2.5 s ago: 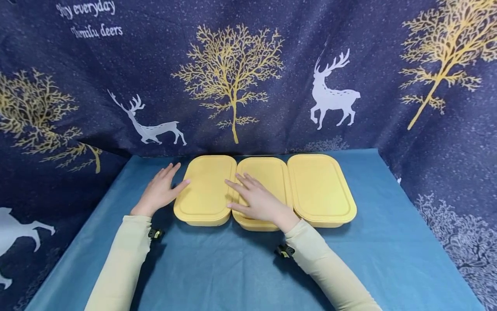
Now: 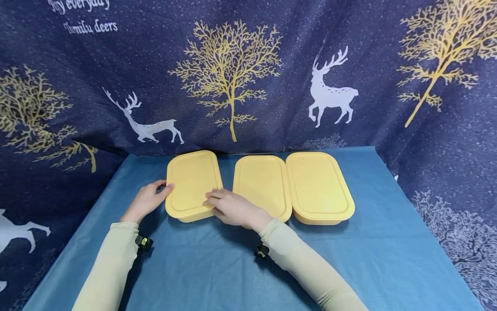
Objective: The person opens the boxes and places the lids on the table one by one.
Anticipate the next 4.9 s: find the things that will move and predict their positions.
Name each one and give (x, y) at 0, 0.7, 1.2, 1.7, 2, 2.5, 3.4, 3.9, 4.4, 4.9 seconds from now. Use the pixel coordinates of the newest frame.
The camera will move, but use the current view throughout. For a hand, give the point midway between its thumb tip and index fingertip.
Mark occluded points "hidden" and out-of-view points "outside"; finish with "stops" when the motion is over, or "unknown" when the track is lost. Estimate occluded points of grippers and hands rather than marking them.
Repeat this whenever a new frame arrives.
yellow plastic box: (195, 202) (195, 201) (193, 201) (191, 201) (191, 201) (190, 201) (183, 201) (182, 201) stops
yellow plastic lid: (194, 183) (194, 182) (191, 182) (188, 183) (189, 183) (187, 183) (179, 186) stops
left hand: (169, 183) (168, 171) (160, 174) (156, 175) (155, 171) (154, 174) (143, 187) (142, 179) (141, 182) (141, 185)
right hand: (206, 209) (204, 209) (208, 203) (209, 201) (207, 203) (204, 202) (208, 194) (197, 209) (199, 208) (202, 201)

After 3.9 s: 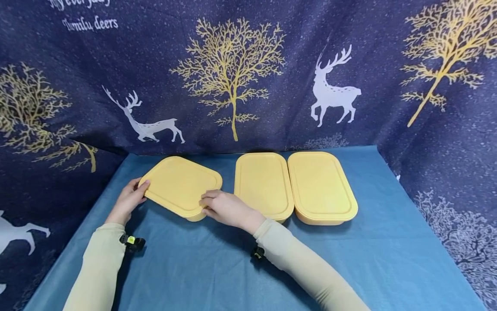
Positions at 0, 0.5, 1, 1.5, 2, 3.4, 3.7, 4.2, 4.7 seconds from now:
right hand: (199, 209) (201, 208) (204, 202) (207, 197) (202, 202) unknown

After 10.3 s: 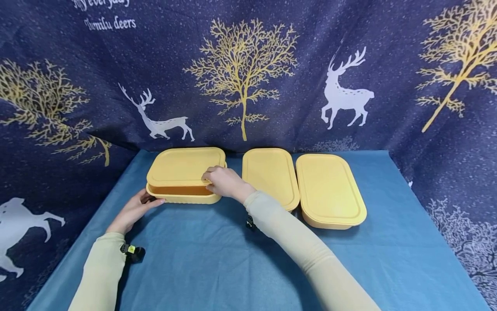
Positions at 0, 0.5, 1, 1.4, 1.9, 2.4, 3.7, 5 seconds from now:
left hand: (159, 193) (159, 193) (155, 193) (138, 183) (146, 178) (151, 179) (153, 176) (143, 164)

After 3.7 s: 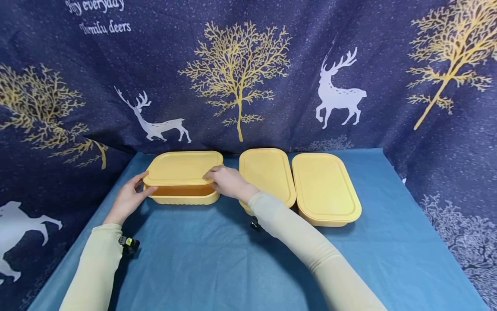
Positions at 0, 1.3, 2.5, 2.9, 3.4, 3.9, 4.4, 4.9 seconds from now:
yellow plastic lid: (183, 168) (179, 161) (170, 158) (166, 161) (165, 175) (166, 187) (171, 207) (173, 220)
left hand: (150, 178) (140, 166) (133, 157) (127, 156) (123, 158) (125, 169) (136, 188) (141, 200)
right hand: (205, 181) (203, 167) (208, 160) (207, 158) (205, 163) (201, 171) (201, 184) (201, 193)

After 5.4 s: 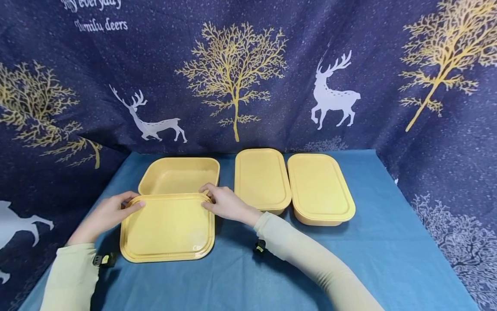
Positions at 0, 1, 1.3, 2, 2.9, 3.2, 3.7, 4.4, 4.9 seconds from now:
yellow plastic lid: (168, 227) (160, 237) (157, 238) (155, 240) (153, 243) stops
left hand: (142, 203) (138, 210) (138, 212) (138, 214) (138, 217) (138, 217) (137, 218) (136, 216) (132, 208)
right hand: (198, 199) (191, 210) (189, 211) (186, 215) stops

